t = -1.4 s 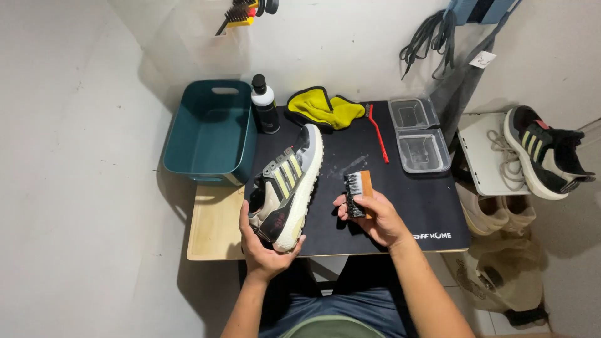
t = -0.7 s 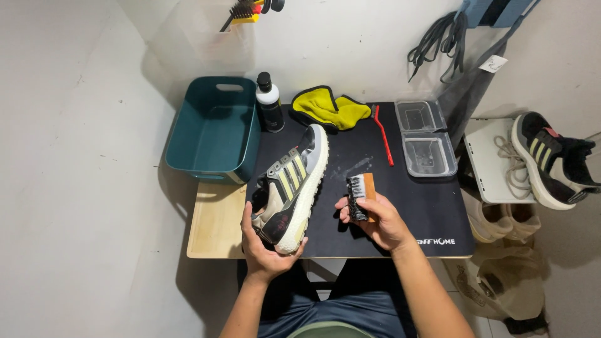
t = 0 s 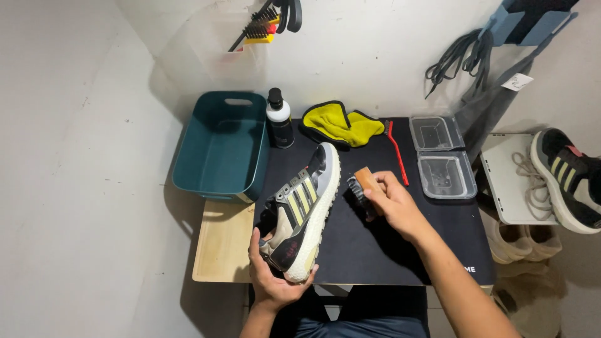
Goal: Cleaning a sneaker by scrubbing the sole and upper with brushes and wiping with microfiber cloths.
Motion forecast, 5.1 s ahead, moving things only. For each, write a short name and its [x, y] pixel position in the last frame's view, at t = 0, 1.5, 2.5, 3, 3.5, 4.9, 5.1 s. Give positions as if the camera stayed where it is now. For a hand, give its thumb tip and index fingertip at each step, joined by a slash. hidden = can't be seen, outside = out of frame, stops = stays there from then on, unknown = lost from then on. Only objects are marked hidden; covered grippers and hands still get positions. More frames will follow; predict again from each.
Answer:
black and grey unlaced sneaker with pale stripes: [300, 212] [301, 215] [298, 213] [299, 213] [298, 213] [320, 235] [321, 235]
wooden block shoe brush: [365, 191] [340, 155] stops
red long-handled brush: [397, 153] [447, 140] [461, 184] [460, 188] [460, 188] [379, 265] [376, 269]
left hand: [314, 267]/[254, 231] [316, 270]/[254, 234] [313, 269]/[254, 235] [312, 268]/[253, 232] [310, 269]/[250, 233] [341, 293]/[309, 232] [328, 302]/[309, 233]
right hand: [366, 189]/[367, 185] [457, 152]/[461, 153] [474, 198]/[473, 195] [479, 202]/[475, 200] [473, 202]/[474, 199] [395, 231]/[413, 256] [394, 233]/[414, 259]

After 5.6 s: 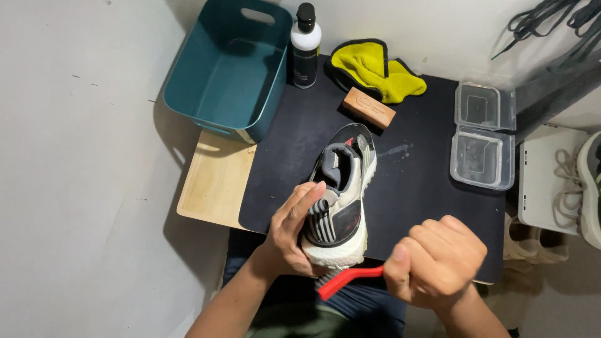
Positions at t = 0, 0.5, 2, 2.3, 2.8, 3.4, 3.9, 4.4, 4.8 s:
black and grey unlaced sneaker with pale stripes: [340, 195] [340, 193] [317, 194] [319, 195] [318, 197] [318, 193] [310, 193] [305, 189] [302, 188]
red long-handled brush: [368, 272] [386, 250] [360, 222] [369, 195] [353, 228] [356, 214] [366, 189] [351, 202] [349, 205]
left hand: [337, 266]/[317, 190] [342, 266]/[313, 187] [305, 256]/[274, 198] [310, 261]/[276, 197] [303, 256]/[294, 207] [313, 265]/[273, 199] [264, 192]/[303, 193] [264, 190]/[293, 195] [263, 188]/[282, 197]
right hand: [404, 244]/[420, 271] [420, 223]/[431, 250] [378, 188]/[394, 212] [389, 166]/[399, 192] [371, 195]/[382, 219] [375, 187]/[383, 207] [382, 164]/[388, 183] [371, 178]/[374, 196] [370, 181]/[373, 199]

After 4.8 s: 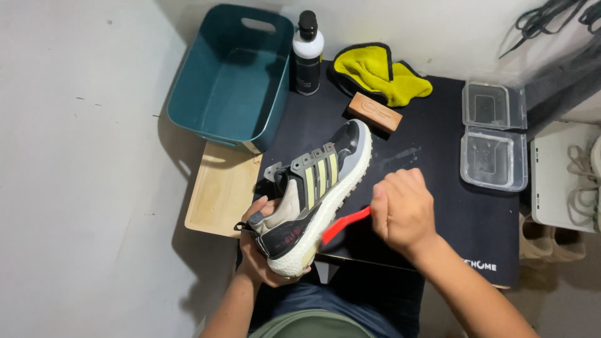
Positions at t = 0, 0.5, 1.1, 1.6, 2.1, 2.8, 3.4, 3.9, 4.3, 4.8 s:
black and grey unlaced sneaker with pale stripes: [309, 199] [311, 197] [317, 202] [314, 199] [316, 195] [315, 201] [313, 199] [318, 199] [315, 202] [322, 202]
red long-handled brush: [358, 216] [340, 237] [374, 189] [356, 221] [336, 249] [364, 212] [342, 241] [361, 204] [360, 208] [380, 186]
left hand: [270, 201]/[289, 209] [272, 200]/[279, 212] [278, 205]/[304, 210] [281, 200]/[301, 208] [277, 202]/[273, 217] [278, 205]/[272, 220] [278, 205]/[275, 220] [295, 252]/[282, 205] [279, 209]/[296, 223] [307, 269]/[291, 215]
right hand: [379, 192]/[382, 208] [357, 213]/[363, 224] [399, 167]/[403, 186] [380, 195]/[385, 211] [356, 222]/[360, 230] [388, 187]/[393, 206] [357, 218]/[363, 225] [379, 183]/[387, 196] [377, 187]/[386, 202] [403, 166]/[406, 183]

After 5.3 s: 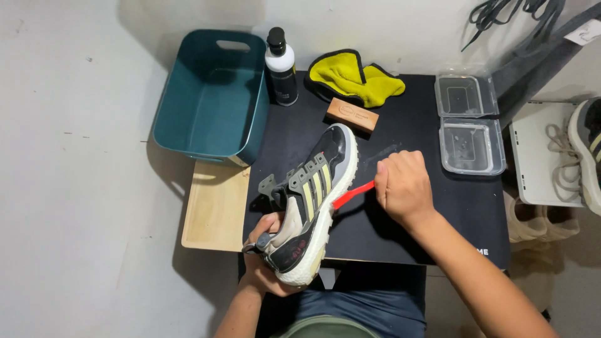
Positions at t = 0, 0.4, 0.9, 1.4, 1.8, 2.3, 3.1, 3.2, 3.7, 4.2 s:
red long-handled brush: [363, 189] [364, 183] [356, 197] [343, 223] [353, 199] [337, 228] [357, 191] [334, 241] [325, 254] [377, 201]
left hand: [273, 216]/[288, 225] [288, 244]/[280, 216] [297, 268]/[274, 219] [299, 275]/[272, 219] [301, 275]/[275, 221] [303, 281]/[269, 220] [303, 279]/[276, 222] [298, 272]/[269, 220] [296, 274]/[273, 222] [304, 278]/[276, 220]
right hand: [382, 165]/[389, 182] [379, 161]/[387, 177] [376, 173]/[382, 188] [359, 192]/[367, 208] [372, 174]/[380, 191] [353, 198]/[365, 214] [374, 168]/[381, 184] [345, 211]/[354, 221] [334, 225]/[350, 234] [396, 176]/[395, 201]

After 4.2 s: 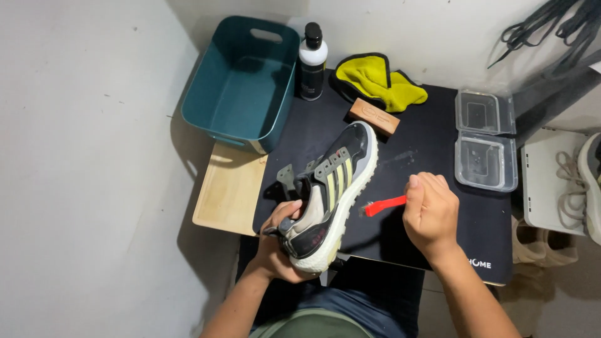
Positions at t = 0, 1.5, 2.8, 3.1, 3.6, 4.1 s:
black and grey unlaced sneaker with pale stripes: [327, 197] [368, 217] [293, 205] [317, 213] [320, 208] [318, 189]
red long-handled brush: [395, 201] [431, 258] [405, 226] [416, 240] [422, 251] [421, 255]
left hand: [317, 266]/[297, 206] [396, 274]/[383, 197] [289, 267]/[241, 210] [287, 267]/[261, 216] [273, 253]/[274, 210] [337, 218]/[308, 152]
right hand: [418, 179]/[413, 203] [470, 237]/[463, 262] [424, 210]/[426, 238] [436, 226]/[423, 250] [437, 242]/[433, 267] [437, 245]/[435, 272]

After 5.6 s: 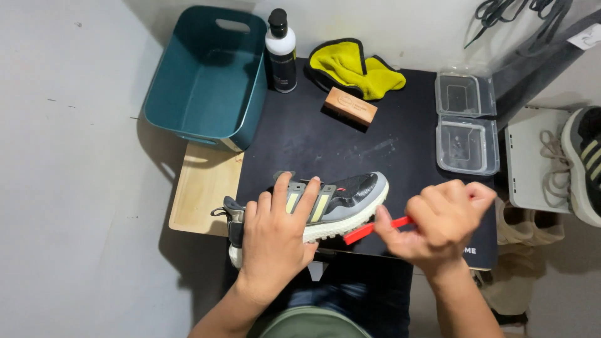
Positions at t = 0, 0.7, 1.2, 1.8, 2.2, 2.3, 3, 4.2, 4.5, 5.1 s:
red long-handled brush: [379, 226] [407, 201] [373, 231] [374, 230] [353, 240] [378, 231] [415, 223] [411, 208] [379, 230] [417, 221]
right hand: [383, 201]/[419, 228] [423, 178]/[449, 206] [381, 207]/[407, 231] [381, 208]/[402, 230] [363, 216]/[385, 243] [385, 208]/[405, 231] [429, 201]/[440, 231] [426, 185]/[439, 215] [384, 205]/[406, 232] [435, 207]/[438, 242]

